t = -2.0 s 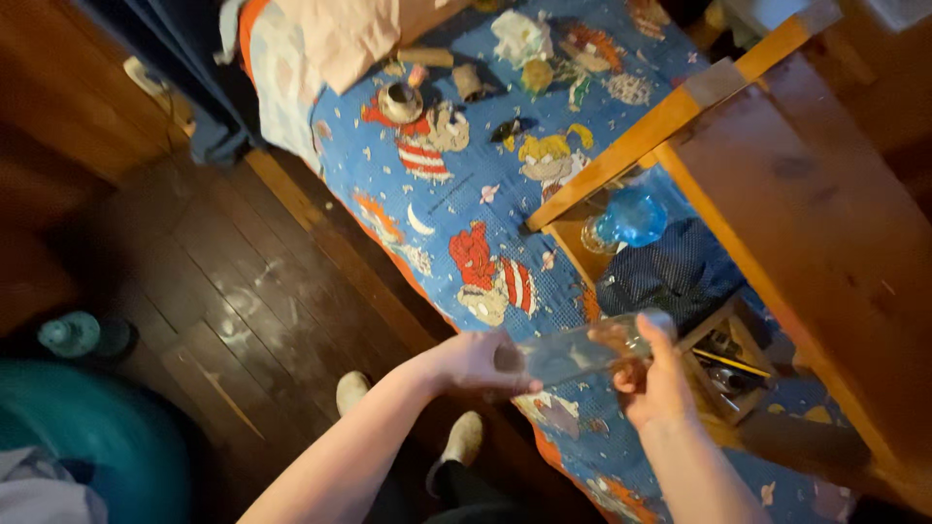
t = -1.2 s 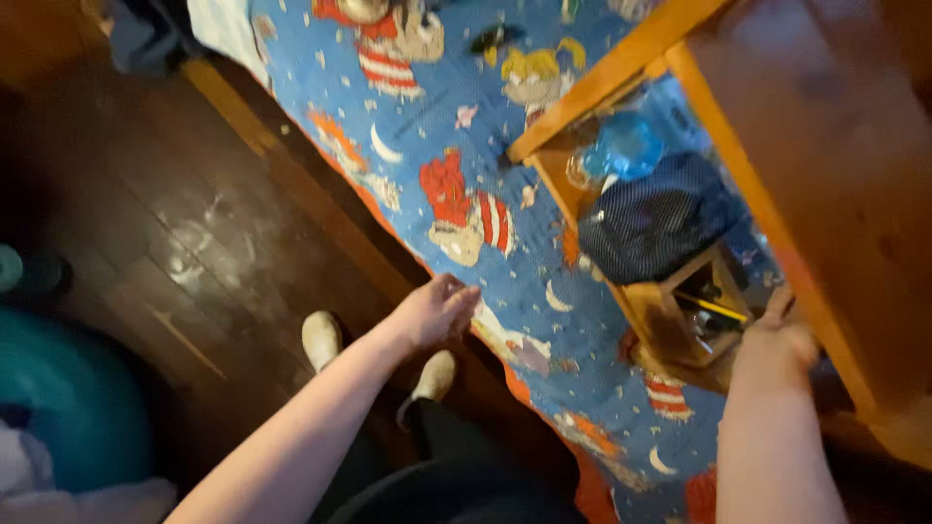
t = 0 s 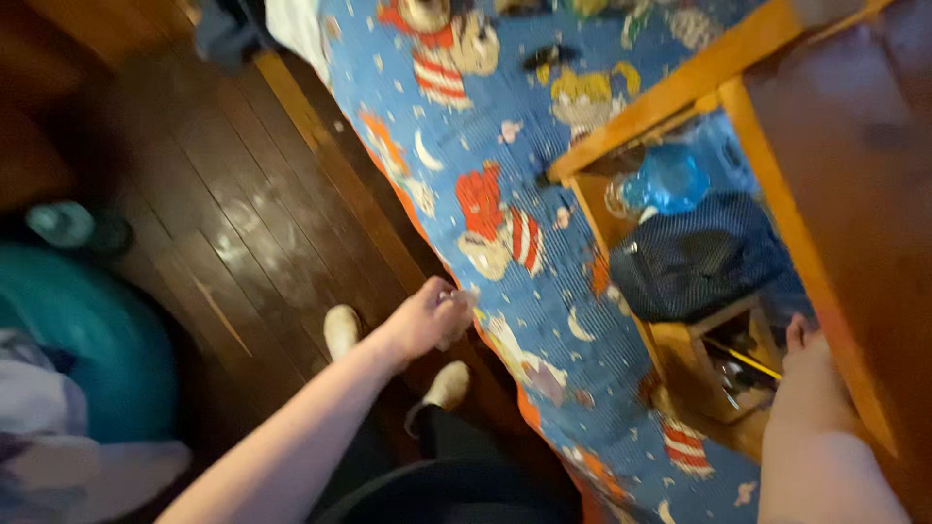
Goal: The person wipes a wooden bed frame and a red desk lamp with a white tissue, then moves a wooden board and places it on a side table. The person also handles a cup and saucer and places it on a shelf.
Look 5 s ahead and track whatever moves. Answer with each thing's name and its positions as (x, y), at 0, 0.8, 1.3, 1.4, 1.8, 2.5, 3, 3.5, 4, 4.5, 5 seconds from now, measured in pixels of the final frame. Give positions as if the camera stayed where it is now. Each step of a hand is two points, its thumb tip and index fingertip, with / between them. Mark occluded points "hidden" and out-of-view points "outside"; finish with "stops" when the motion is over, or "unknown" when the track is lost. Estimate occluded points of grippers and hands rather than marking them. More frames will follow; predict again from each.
white wet wipe: (457, 303) (427, 266) (344, 323) (340, 322) (410, 290) (470, 239) (393, 274) (315, 226) (221, 251) (301, 82) (246, 207)
patterned cup and saucer: (422, 9) (422, 9) (422, 9) (422, 9) (422, 9) (438, 235) (297, 318) (266, 416) (263, 354) (308, 340) (291, 312)
left hand: (459, 297)/(457, 298) (416, 244)/(438, 246) (325, 312)/(334, 296) (319, 317)/(330, 302) (355, 311)/(367, 300) (361, 336)/(385, 336) (360, 316)/(366, 291) (287, 342)/(317, 302) (241, 294)/(271, 251) (256, 280)/(292, 238) (235, 260)/(271, 227)
right hand: (812, 299)/(823, 302) (603, 319)/(611, 304) (492, 274)/(498, 256) (437, 308)/(423, 278) (423, 309)/(411, 301) (463, 266)/(462, 262) (402, 312)/(386, 298) (357, 240)/(327, 224) (277, 262)/(227, 258) (319, 117)/(302, 83) (312, 230)/(254, 220)

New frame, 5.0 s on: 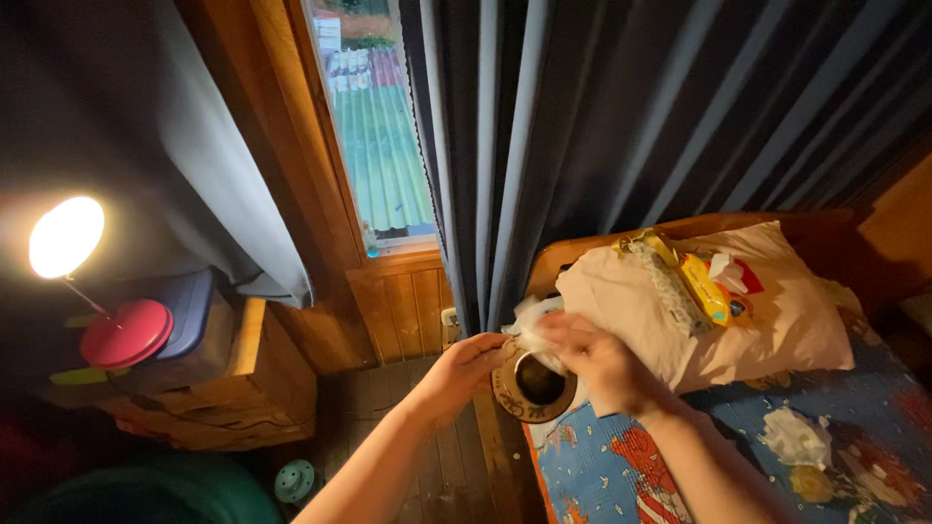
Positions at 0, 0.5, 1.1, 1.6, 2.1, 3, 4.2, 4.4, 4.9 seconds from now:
white wet wipe: (537, 327) (548, 360) (495, 354) (505, 355) (515, 357) (528, 328) (555, 334) (541, 337) outside
patterned cup and saucer: (534, 381) (512, 348) (527, 341) (513, 365) (514, 396) (502, 351) (494, 375) (508, 385) (633, 480)
left hand: (500, 352)/(515, 347) (477, 335)/(488, 327) (489, 350)/(498, 336) (475, 344)/(493, 336) (483, 359)/(499, 353) (465, 338)/(479, 328) (461, 350)/(475, 341) (487, 349)/(498, 350) (623, 421)/(641, 430)
right hand: (560, 349)/(537, 334) (559, 388)/(547, 369) (511, 388)/(494, 348) (561, 380)/(541, 369) (525, 365)/(508, 343) (542, 365)/(540, 341) (583, 353)/(570, 336) (569, 367)/(548, 346) (642, 511)/(638, 483)

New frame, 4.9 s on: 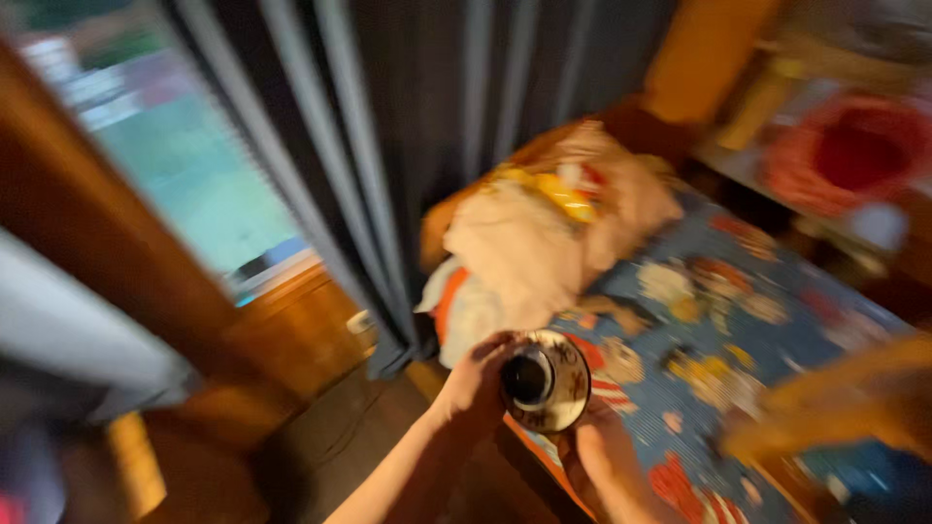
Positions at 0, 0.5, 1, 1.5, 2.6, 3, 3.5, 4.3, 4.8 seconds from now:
white wet wipe: (592, 439) hidden hidden hidden hidden hidden outside (707, 353) (557, 288)
patterned cup and saucer: (542, 380) (688, 467) outside hidden hidden hidden hidden hidden hidden
left hand: (515, 338)/(532, 337) (638, 446)/(680, 417) outside unknown
right hand: (561, 400)/(549, 381) outside outside unknown

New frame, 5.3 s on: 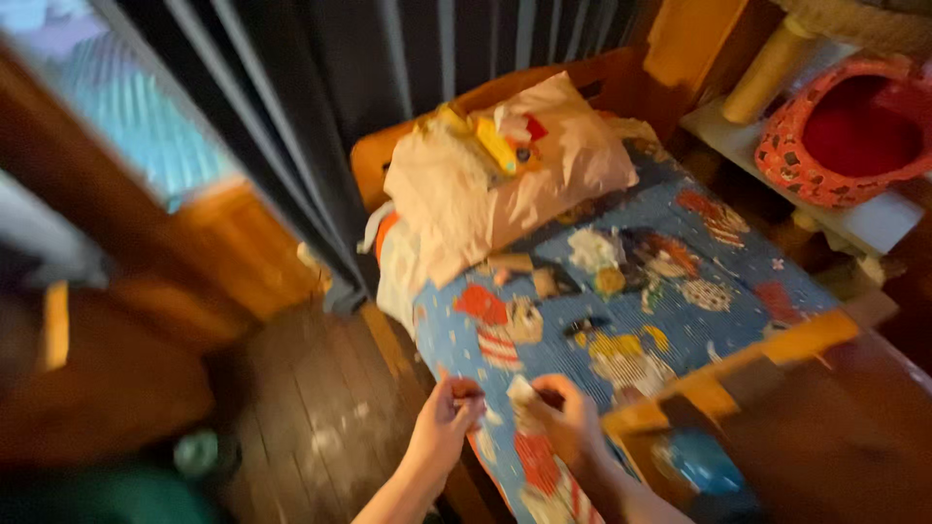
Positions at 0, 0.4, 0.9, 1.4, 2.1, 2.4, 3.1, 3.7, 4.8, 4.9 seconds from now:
white wet wipe: (521, 393) (626, 386) (591, 392) stops
green and yellow octagonal box: (610, 281) (610, 281) (610, 281) (648, 411) (641, 432) (805, 481) (865, 508) outside stops
patterned gift bag with gold ribbon: (459, 146) (459, 146) (459, 146) (459, 146) (459, 146) (459, 146) (459, 146) (459, 146) (510, 271) (506, 264)
left hand: (479, 409)/(478, 397) (467, 388)/(471, 386) (429, 430)/(433, 426) (432, 483)/(435, 475) (479, 455)/(482, 449) (511, 433)/(514, 429) (543, 441)/(545, 440) (541, 411)/(545, 408) (520, 295)/(511, 298) (520, 285)/(516, 286)
right hand: (533, 400)/(532, 393) (624, 404)/(630, 399) (638, 425)/(664, 421) (632, 422)/(671, 406) (623, 440)/(661, 432) (744, 485)/(858, 486) (820, 512)/(931, 523) (743, 503)/(853, 479) (632, 496)/(648, 463) (634, 509)/(647, 477)

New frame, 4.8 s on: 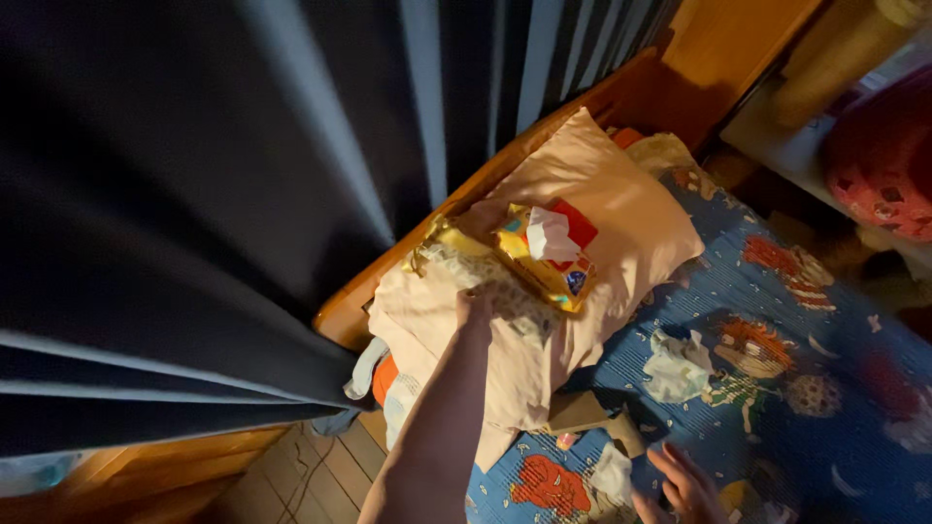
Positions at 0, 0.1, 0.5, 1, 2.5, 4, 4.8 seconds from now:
patterned gift bag with gold ribbon: (488, 281) (484, 274) (495, 313) (790, 500) (852, 519) (754, 462) (554, 332)
small wooden shelf table: outside outside outside outside outside outside (830, 460)
left hand: (494, 282)/(484, 285) (493, 271)/(488, 272) (505, 333)/(511, 333) (657, 465)/(667, 416) (811, 498)/(809, 461) (749, 453)/(740, 431) (666, 260)/(642, 242)
right hand: (637, 473)/(648, 435) (640, 483)/(648, 448) (646, 443)/(645, 410) (720, 414)/(706, 390) (823, 470)/(819, 436) outside outside

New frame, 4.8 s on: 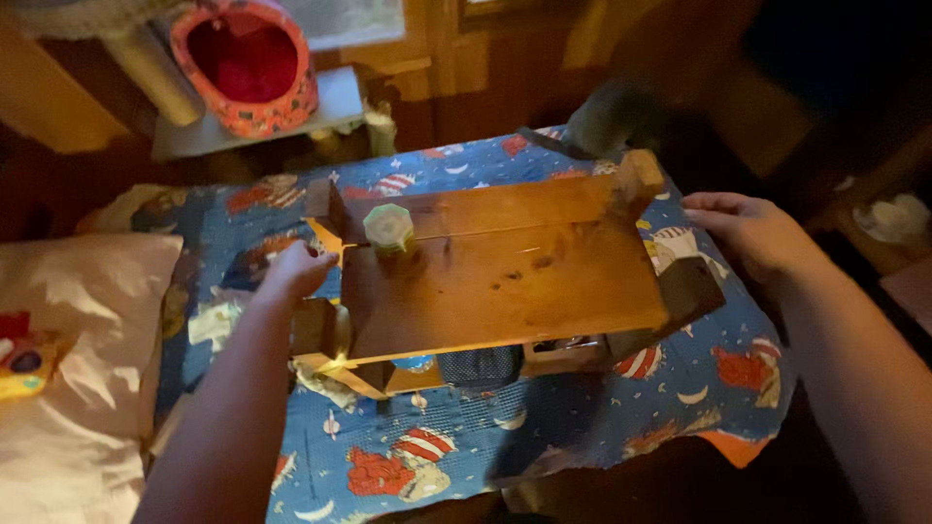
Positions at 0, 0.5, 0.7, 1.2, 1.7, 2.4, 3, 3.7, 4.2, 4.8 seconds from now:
green and yellow octagonal box: (389, 229) (331, 268) (316, 278) (251, 295) (5, 473) outside outside outside outside outside
patterned gift bag with gold ribbon: (326, 378) (287, 422) (279, 430) (269, 438) outside outside hidden hidden outside outside
small wooden shelf table: (495, 277) (465, 333) (468, 342) (473, 328) (413, 349) (244, 501) outside (343, 503) (234, 514) outside
left hand: (333, 258)/(311, 261) (308, 309)/(308, 328) (304, 312)/(304, 329) (302, 315)/(310, 327) (200, 407)/(198, 416) outside outside outside outside outside
right hand: (692, 214)/(683, 207) (613, 284)/(602, 297) (609, 288)/(607, 290) (607, 268)/(598, 281) (526, 216)/(523, 224) (315, 280)/(318, 281) (301, 378)/(302, 390) (314, 370)/(316, 373) (244, 364)/(242, 372) (144, 369)/(144, 381)

